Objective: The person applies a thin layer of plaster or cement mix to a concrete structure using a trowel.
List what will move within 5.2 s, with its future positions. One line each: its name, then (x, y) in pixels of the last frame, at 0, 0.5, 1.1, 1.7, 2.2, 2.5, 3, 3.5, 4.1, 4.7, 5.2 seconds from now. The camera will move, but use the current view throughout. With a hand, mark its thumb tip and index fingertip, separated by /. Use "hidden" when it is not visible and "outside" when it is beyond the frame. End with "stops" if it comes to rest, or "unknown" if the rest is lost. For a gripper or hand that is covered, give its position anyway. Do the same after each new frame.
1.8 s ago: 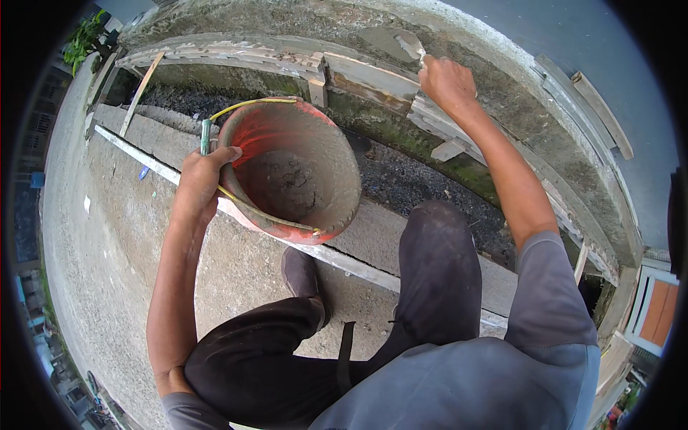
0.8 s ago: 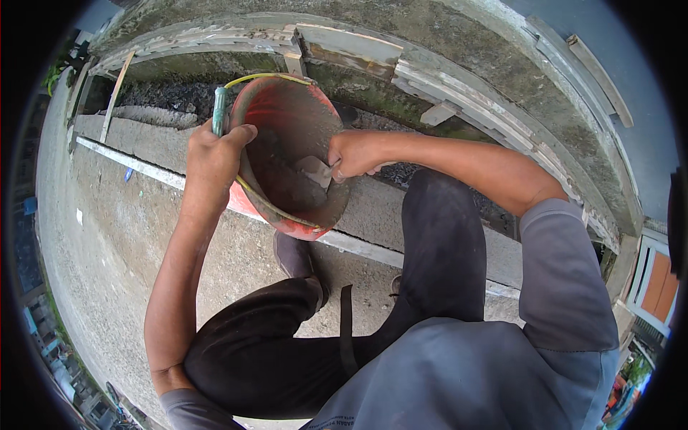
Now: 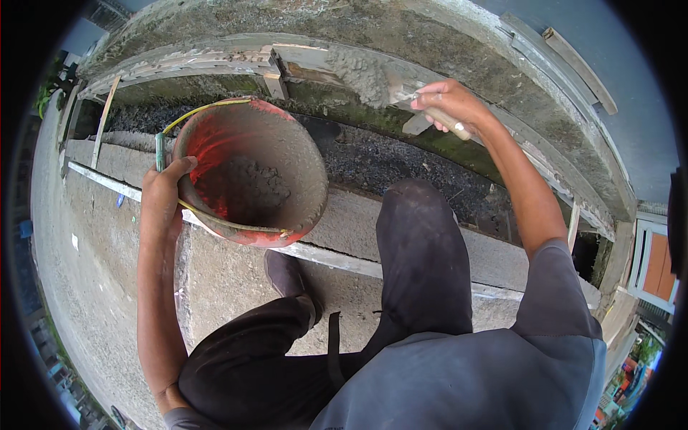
red mortar bucket with yellow handle: (249, 172) (251, 170) (261, 181) (247, 180) (196, 211) (174, 257) (193, 290) stops
steel trowel with wooden handle: (400, 94) (438, 51) (293, 169) (305, 185) (379, 35) (396, 28) (424, 96) (382, 51) (356, 44) (358, 42) (386, 42)
left hand: (190, 157)/(195, 158) (191, 152)/(195, 153) (221, 154)/(222, 154) (189, 161)/(193, 156) (139, 244)/(144, 233) (149, 300)/(152, 293) (170, 316)/(171, 312) (117, 351)/(107, 342) (206, 294)/(174, 252) (229, 301)/(206, 262) (230, 291)/(209, 255)
right hand: (417, 103)/(416, 105) (453, 78)/(458, 75) (317, 165)/(320, 162) (326, 185)/(328, 188) (390, 49)/(391, 53) (415, 53)/(420, 51) (436, 120)/(443, 118) (399, 69)/(401, 71) (373, 62)/(374, 63) (377, 55)/(379, 56) (409, 67)/(411, 69)

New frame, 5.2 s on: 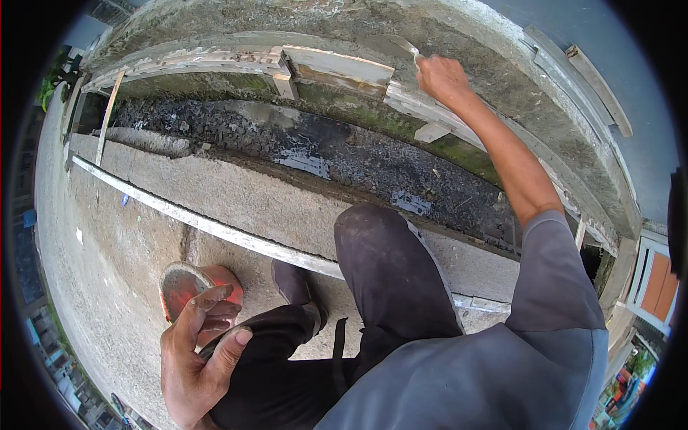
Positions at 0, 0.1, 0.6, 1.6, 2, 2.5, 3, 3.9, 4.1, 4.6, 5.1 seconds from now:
steel trowel with wooden handle: (403, 48) (408, 64) (421, 61) (325, 27) (448, 67) (372, 51) (353, 30) (465, 93) (470, 93) (464, 85) (337, 19)
left hand: (247, 331)/(222, 292) (247, 330)/(222, 290) (250, 323)/(225, 283) (263, 330)/(230, 285) (271, 344)/(236, 295) (243, 312)/(218, 278) (255, 318)/(226, 278) (262, 312)/(235, 270) (265, 312)/(234, 269) (262, 315)/(235, 274) (272, 320)/(238, 279)
right hand: (426, 77)/(428, 78) (433, 82)/(434, 83) (439, 83)/(442, 82) (344, 41)/(346, 43) (466, 87)/(465, 87) (399, 62)/(400, 63) (383, 48)/(386, 49) (480, 121)/(483, 114) (483, 118)/(485, 112) (476, 113)/(480, 106) (364, 36)/(367, 32)

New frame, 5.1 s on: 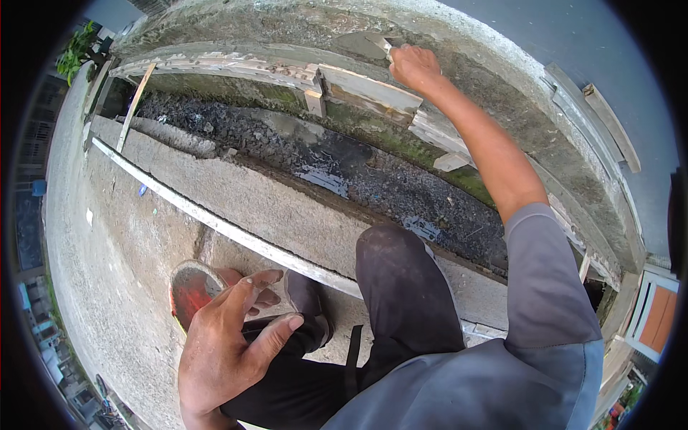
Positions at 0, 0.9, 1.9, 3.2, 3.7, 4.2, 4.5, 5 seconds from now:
steel trowel with wooden handle: (375, 45) (380, 65) (426, 66) (344, 48) (417, 68) (475, 113) (480, 123) (501, 124)
left hand: (300, 323)/(270, 282) (316, 337)/(281, 283) (313, 324)/(281, 276) (328, 323)/(291, 273) (322, 325)/(288, 275) (307, 312)/(281, 272) stops
right hand: (399, 64)/(401, 61) (390, 55)/(400, 59) (452, 79)/(458, 73) (360, 60)/(363, 62) (433, 92)/(437, 91) (485, 135)/(488, 130) (491, 147)/(493, 141) (505, 153)/(508, 147)

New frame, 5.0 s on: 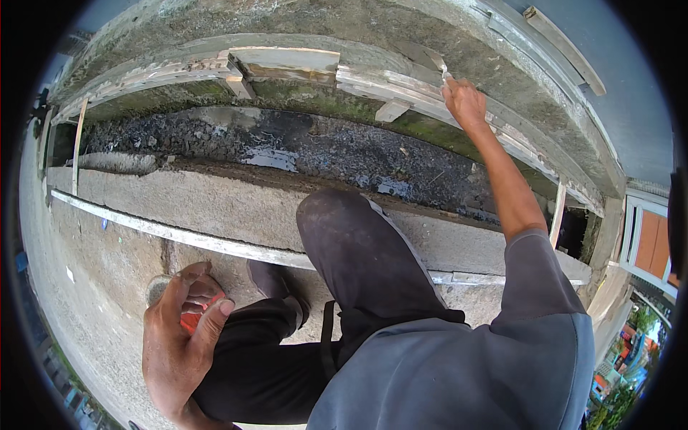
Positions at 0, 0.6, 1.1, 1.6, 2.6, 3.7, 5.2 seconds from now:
steel trowel with wooden handle: (434, 61) (434, 75) (404, 65) (446, 83) (407, 69) (385, 60) (211, 171)
left hand: (231, 303)/(205, 275) (231, 308)/(204, 275) (232, 307)/(206, 274) (231, 306)/(205, 273) (233, 295)/(210, 268) (229, 277)/(209, 255) (217, 169)/(237, 185)
right hand: (445, 90)/(448, 83) (448, 97)/(449, 90) (425, 77)/(430, 75) (459, 91)/(461, 97) (424, 75)/(429, 78) (406, 62)/(409, 68) (348, 102)/(350, 108)

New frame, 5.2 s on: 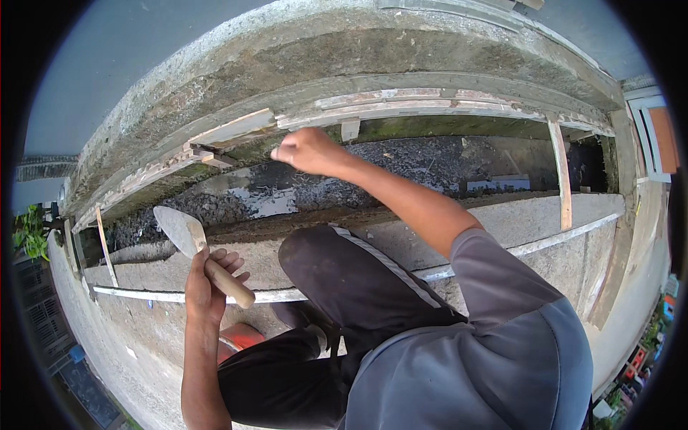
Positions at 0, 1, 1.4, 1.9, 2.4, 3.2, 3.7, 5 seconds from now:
red mortar bucket with yellow handle: (237, 342) (237, 342) (237, 342) (237, 342) (237, 342) (236, 349) (226, 340) (270, 248)
steel trowel with wooden handle: (199, 249) (188, 278) (191, 272) (243, 112) (284, 89) (309, 113) (314, 178) (284, 234)
left hand: (202, 247)/(222, 253) (191, 283)/(209, 288) (189, 265)/(216, 265) (182, 275)/(192, 264) (189, 385)/(190, 378) (236, 383)/(244, 375) (219, 377)/(221, 378) (231, 275)/(231, 289)
right hand: (285, 152)/(293, 154) (385, 72)/(384, 71) (261, 198)/(266, 185) (273, 144)/(263, 122) (312, 100)/(303, 89) (335, 137)/(328, 123) (350, 203)/(344, 182) (318, 234)/(318, 224)

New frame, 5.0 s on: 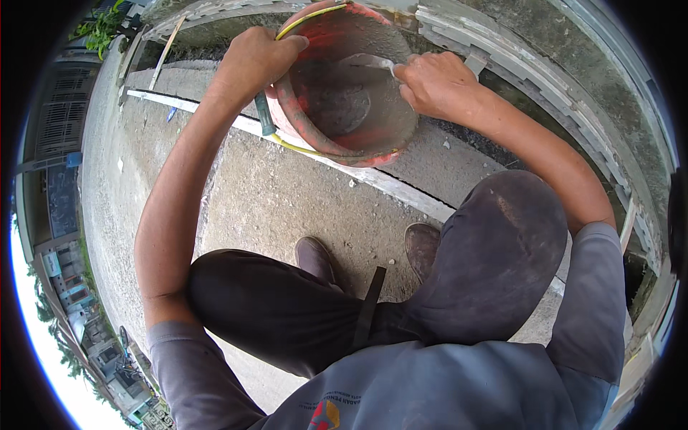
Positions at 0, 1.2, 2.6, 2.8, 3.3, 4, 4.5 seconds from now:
red mortar bucket with yellow handle: (342, 86) (346, 84) (355, 86) (350, 88) (356, 93) (345, 90) (336, 88)
steel trowel with wooden handle: (375, 66) (402, 112) (382, 52) (374, 93) (382, 57) (374, 125) (452, 107)
left hand: (302, 40)/(282, 67) (287, 40)/(276, 63) (319, 34)/(295, 53) (311, 36)/(289, 54) (323, 37)/(301, 55) (307, 43)/(290, 61) (270, 50)/(266, 69)
right hand: (410, 88)/(414, 81) (422, 120)/(419, 127) (415, 76)/(419, 73) (408, 108)/(410, 106) (414, 91)/(417, 88) (393, 131)/(397, 134) (476, 119)/(472, 124)

